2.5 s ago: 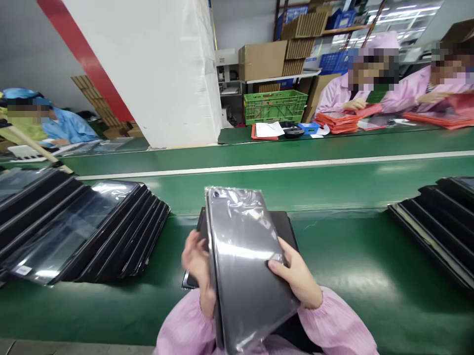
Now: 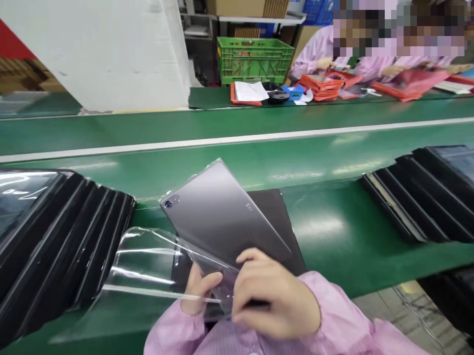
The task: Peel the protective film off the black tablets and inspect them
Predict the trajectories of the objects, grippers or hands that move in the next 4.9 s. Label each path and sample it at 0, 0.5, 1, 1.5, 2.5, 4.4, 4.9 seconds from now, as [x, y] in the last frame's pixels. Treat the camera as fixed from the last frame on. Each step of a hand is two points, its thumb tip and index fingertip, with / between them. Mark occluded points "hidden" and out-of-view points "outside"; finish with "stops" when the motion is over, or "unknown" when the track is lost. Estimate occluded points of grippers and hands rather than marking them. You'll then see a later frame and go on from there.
grey-backed tablet in protective film: [226, 227] [225, 228] [261, 224] [306, 230] [273, 238] stops
grey-backed tablet in protective film: hidden hidden [206, 246] [172, 234] [209, 242] hidden [219, 238]
left hand: [220, 269]/[214, 250] [229, 271]/[221, 255] [222, 267]/[213, 255] [170, 260]/[171, 251] [192, 277]/[188, 260] unknown
right hand: [233, 308]/[240, 317] [266, 255]/[264, 240] [314, 228]/[294, 219] [313, 270]/[316, 263] [258, 242]/[252, 236] unknown

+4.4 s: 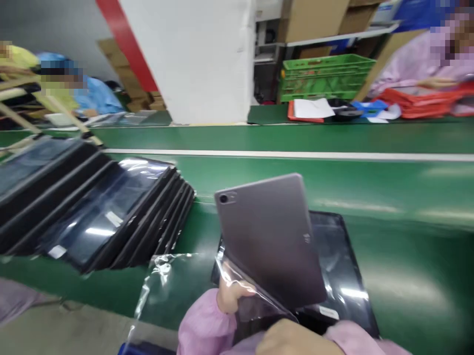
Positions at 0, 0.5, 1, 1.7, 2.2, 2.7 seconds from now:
grey-backed tablet in protective film: hidden [264, 251] [300, 272] [239, 257] [251, 246] [254, 244]
black separator pad: [226, 267] [226, 267] [226, 267] [226, 267] [241, 296] [246, 305]

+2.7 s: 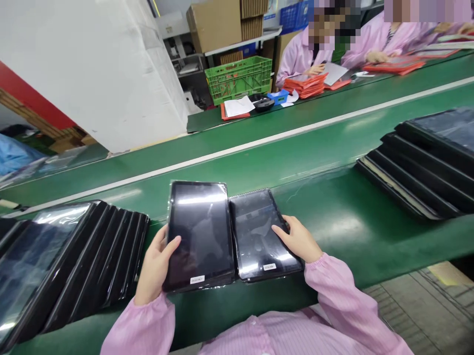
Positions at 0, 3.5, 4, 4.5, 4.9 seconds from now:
grey-backed tablet in protective film: [263, 234] outside hidden hidden hidden
grey-backed tablet in protective film: [199, 235] outside outside outside outside
black separator pad: [268, 279] outside hidden hidden hidden
black separator pad: [201, 287] outside hidden hidden hidden
stack of black tablets and pads: [422, 166] [422, 166] [422, 166] [422, 166] [424, 183]
right hand: [274, 225]/[276, 218] outside unknown

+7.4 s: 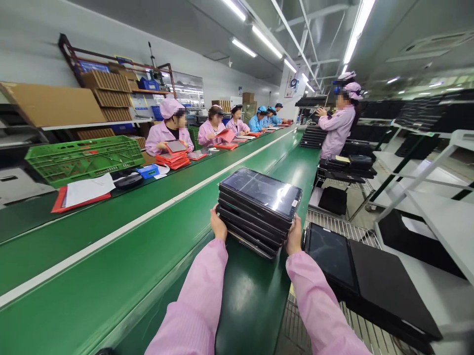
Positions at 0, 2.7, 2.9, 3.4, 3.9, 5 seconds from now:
stack of black tablets and pads: [257, 219] [225, 232] stops
left hand: [211, 207]/[219, 203] [206, 185]/[207, 184] [104, 266]/[115, 248] unknown
right hand: [292, 209]/[289, 206] [301, 208]/[301, 205] [278, 258]/[278, 252] outside/[103, 345] outside/[84, 347] outside

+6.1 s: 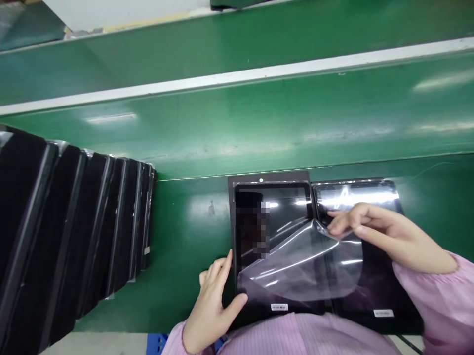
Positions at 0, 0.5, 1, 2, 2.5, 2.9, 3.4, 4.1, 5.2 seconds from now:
left hand: [239, 290]/[230, 248] [229, 284]/[228, 240] [232, 226]/[238, 193] [246, 254]/[219, 198] [244, 251]/[231, 211] [330, 320]/[341, 281] [345, 314]/[362, 279] [324, 263]/[325, 225] [321, 268]/[344, 243]

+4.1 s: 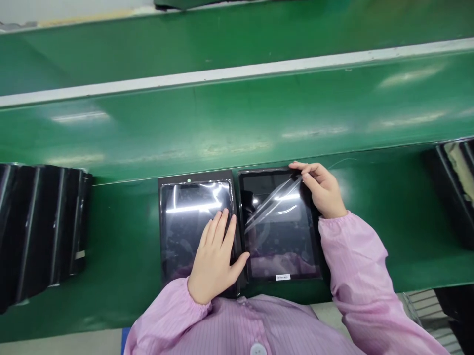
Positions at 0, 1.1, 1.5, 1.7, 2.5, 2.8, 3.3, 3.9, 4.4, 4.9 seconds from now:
black tablet with screen film: [199, 235] [199, 235] [199, 235] [199, 235] [199, 235] [199, 235] [199, 235] [197, 241] [205, 236] [174, 246]
black tablet with screen film: [280, 225] [280, 225] [280, 225] [280, 225] [280, 225] [280, 225] [280, 225] [275, 231] [309, 235] [267, 238]
left hand: [242, 249]/[237, 215] [240, 254]/[254, 230] [230, 248]/[247, 232] [231, 248]/[246, 232] [230, 249]/[246, 232] [231, 249]/[246, 232] [231, 249]/[247, 232] [176, 245]/[163, 232] [182, 242]/[167, 222] [164, 242]/[157, 230]
right hand: [301, 173]/[303, 176] [289, 173]/[289, 169] [281, 167]/[274, 160] [286, 174]/[276, 155] [288, 182]/[282, 156] [288, 182]/[281, 155] [292, 180]/[287, 160] [303, 235]/[302, 226] [332, 240]/[340, 232] unknown

